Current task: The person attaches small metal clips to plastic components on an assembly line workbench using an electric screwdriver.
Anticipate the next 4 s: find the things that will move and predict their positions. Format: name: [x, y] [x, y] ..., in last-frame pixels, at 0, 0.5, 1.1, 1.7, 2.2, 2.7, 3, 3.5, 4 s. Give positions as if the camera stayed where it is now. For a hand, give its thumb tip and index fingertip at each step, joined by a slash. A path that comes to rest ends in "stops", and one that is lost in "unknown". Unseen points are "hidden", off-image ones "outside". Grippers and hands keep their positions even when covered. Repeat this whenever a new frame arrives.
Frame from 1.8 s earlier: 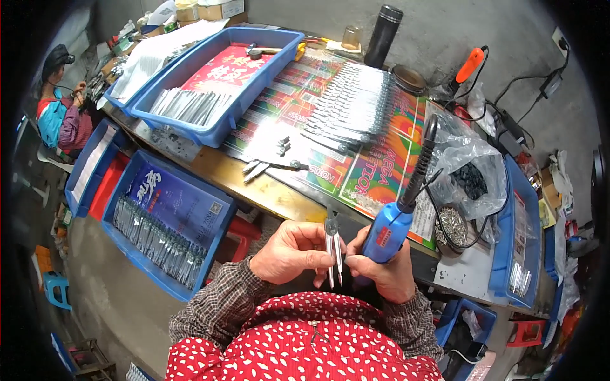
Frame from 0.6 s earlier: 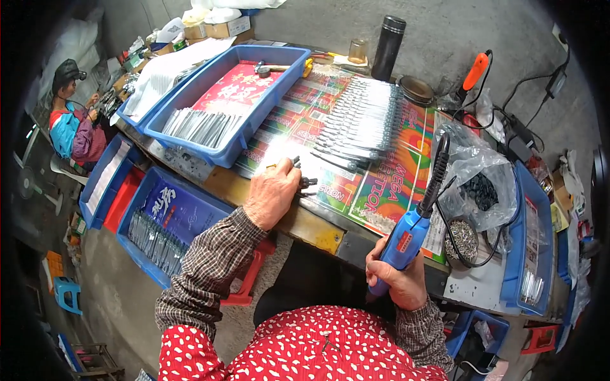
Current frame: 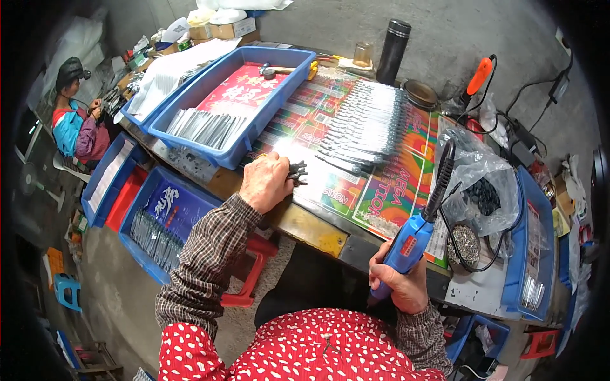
blue electric screwdriver: [410, 244] [413, 242] [419, 242] [424, 237] [420, 236] [420, 236] [420, 235] [420, 237] [439, 242]
bunch of silver drawing compasses: [289, 172] [292, 172] [301, 159] [289, 145] [216, 214] [159, 231] [166, 241] [168, 244] [169, 249]
left hand: [289, 181]/[282, 168] [293, 181]/[284, 168] [301, 167]/[296, 153] [306, 149]/[303, 144] [226, 221]/[225, 215] [167, 234]/[164, 231] [175, 246]/[172, 238] [173, 248]/[173, 235] [170, 239]/[176, 228]
right hand: [374, 269]/[379, 256] [376, 266]/[381, 254] [388, 260]/[397, 241] [395, 252]/[400, 239] [394, 251]/[398, 239] [393, 251]/[400, 237] [393, 252]/[400, 236] [392, 253]/[399, 239] [407, 258]/[415, 234]

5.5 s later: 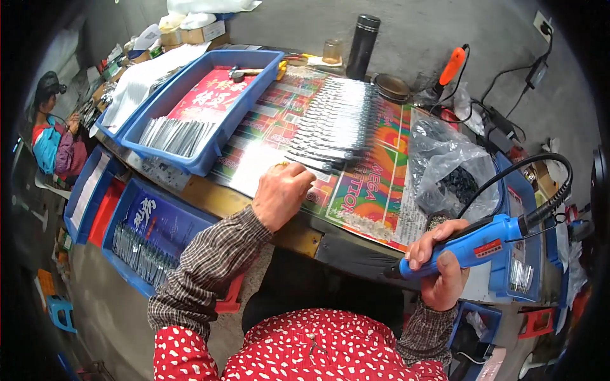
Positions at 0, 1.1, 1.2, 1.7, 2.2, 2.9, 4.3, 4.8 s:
blue electric screwdriver: [474, 244] [481, 241] [480, 239] [477, 236] [487, 243] [485, 244] [486, 235] [486, 234]
silver drawing compass with dark head: [309, 165] [333, 184] [337, 190] [352, 226] [360, 248] stops
left hand: [305, 188]/[310, 180] [326, 189]/[331, 182] [334, 195]/[339, 183] [351, 232]/[356, 221] [355, 256]/[363, 251] [356, 255]/[368, 243] [354, 257]/[366, 247] [352, 257]/[365, 248]
right hand: [438, 255]/[443, 232] [454, 235]/[461, 218] [452, 231]/[458, 214] [458, 229]/[459, 209] [483, 250]/[470, 219] [488, 254]/[469, 218] [468, 221]/[473, 208] [468, 219]/[474, 206]

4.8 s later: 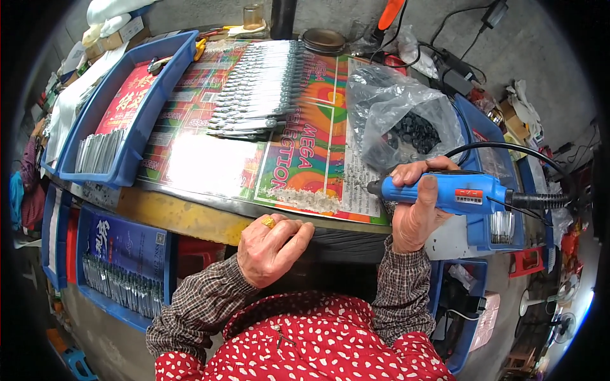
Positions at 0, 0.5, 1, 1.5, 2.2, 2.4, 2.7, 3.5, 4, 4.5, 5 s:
blue electric screwdriver: [454, 192] [458, 197] [460, 194] [463, 201] [469, 204] [468, 205] [470, 209] [473, 211] [482, 232] [443, 266] [411, 281]
silver drawing compass with dark head: [300, 229] [299, 230] [318, 207] [318, 205] [319, 204] [319, 204] [317, 204] [319, 206] [307, 212] [273, 254] [279, 263]
left hand: [297, 238]/[307, 226] [300, 237]/[308, 228] [319, 211]/[316, 212] [318, 210]/[318, 205] [318, 212]/[327, 201] [318, 215]/[328, 202] [317, 213]/[329, 201] [315, 214]/[326, 201] [304, 219]/[309, 208] [273, 260]/[277, 251] [281, 265]/[286, 263]
right hand: [426, 177]/[434, 158] [437, 184]/[440, 163] [443, 191]/[434, 163] [446, 203]/[435, 169] [450, 203]/[439, 172] [451, 204]/[440, 173] [460, 211]/[440, 176] [457, 211]/[443, 175] [484, 243]/[461, 191] [406, 299]/[414, 219] [356, 321]/[372, 238]

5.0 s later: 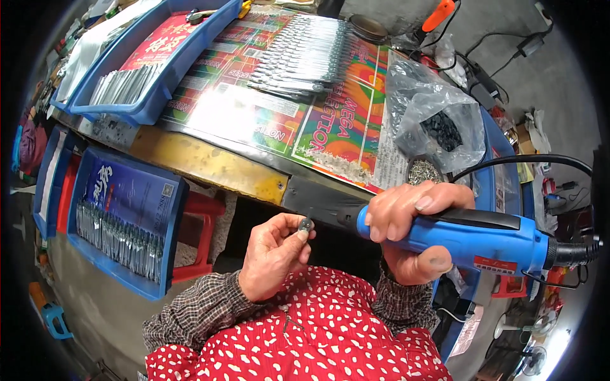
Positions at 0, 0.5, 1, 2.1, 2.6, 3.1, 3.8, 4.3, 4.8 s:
blue electric screwdriver: [467, 238] [455, 239] [447, 240] [438, 227] [433, 228] [423, 222] [476, 217] [482, 206] [478, 201]
silver drawing compass with dark head: [304, 228] [316, 222] hidden [319, 221] [319, 220] [318, 221] [285, 200] [216, 121] [208, 125]
left hand: [306, 229]/[310, 228] [318, 224]/[319, 229] unknown
right hand: [412, 278]/[434, 197] [406, 287]/[421, 201] [407, 287]/[417, 195] [380, 284]/[393, 189] [368, 288]/[383, 192] [378, 270]/[360, 180] [444, 246]/[438, 181] [448, 221]/[445, 178] [446, 210]/[443, 175]

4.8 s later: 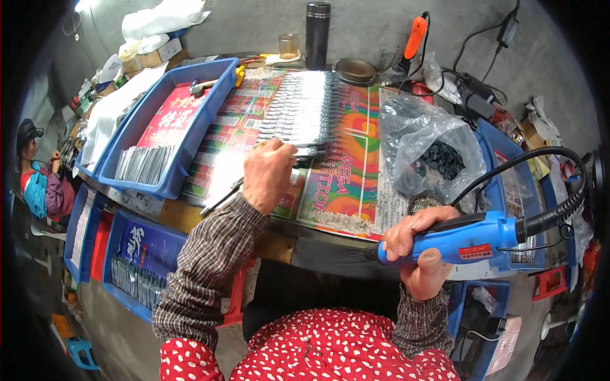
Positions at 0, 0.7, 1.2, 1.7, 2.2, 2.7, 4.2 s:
blue electric screwdriver: [459, 239] [463, 235] [469, 234] [466, 226] [461, 218] [472, 226] [463, 226]
silver drawing compass with dark head: hidden hidden hidden [314, 148] [309, 209] [339, 244] [339, 245]
left hand: [292, 160]/[293, 155] [317, 145]/[316, 138] [309, 134]/[309, 131] [310, 155]/[312, 145] [319, 213]/[319, 200] [339, 252]/[346, 244] [338, 252]/[346, 244]
right hand: [421, 258]/[424, 219] [433, 247]/[425, 217] [434, 249]/[434, 214] [430, 228]/[437, 200] [431, 216]/[435, 191] [469, 238]/[446, 202] [437, 230]/[437, 199]

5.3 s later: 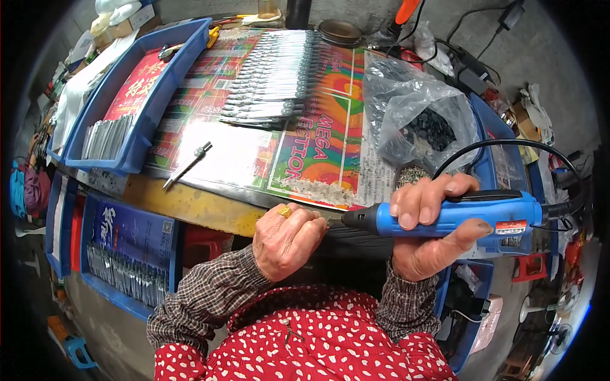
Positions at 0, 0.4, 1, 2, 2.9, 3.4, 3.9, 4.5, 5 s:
silver drawing compass with dark head: [317, 223] [319, 222] [316, 223] [314, 223] [315, 225] [311, 228] [319, 227] [316, 231] [312, 234]

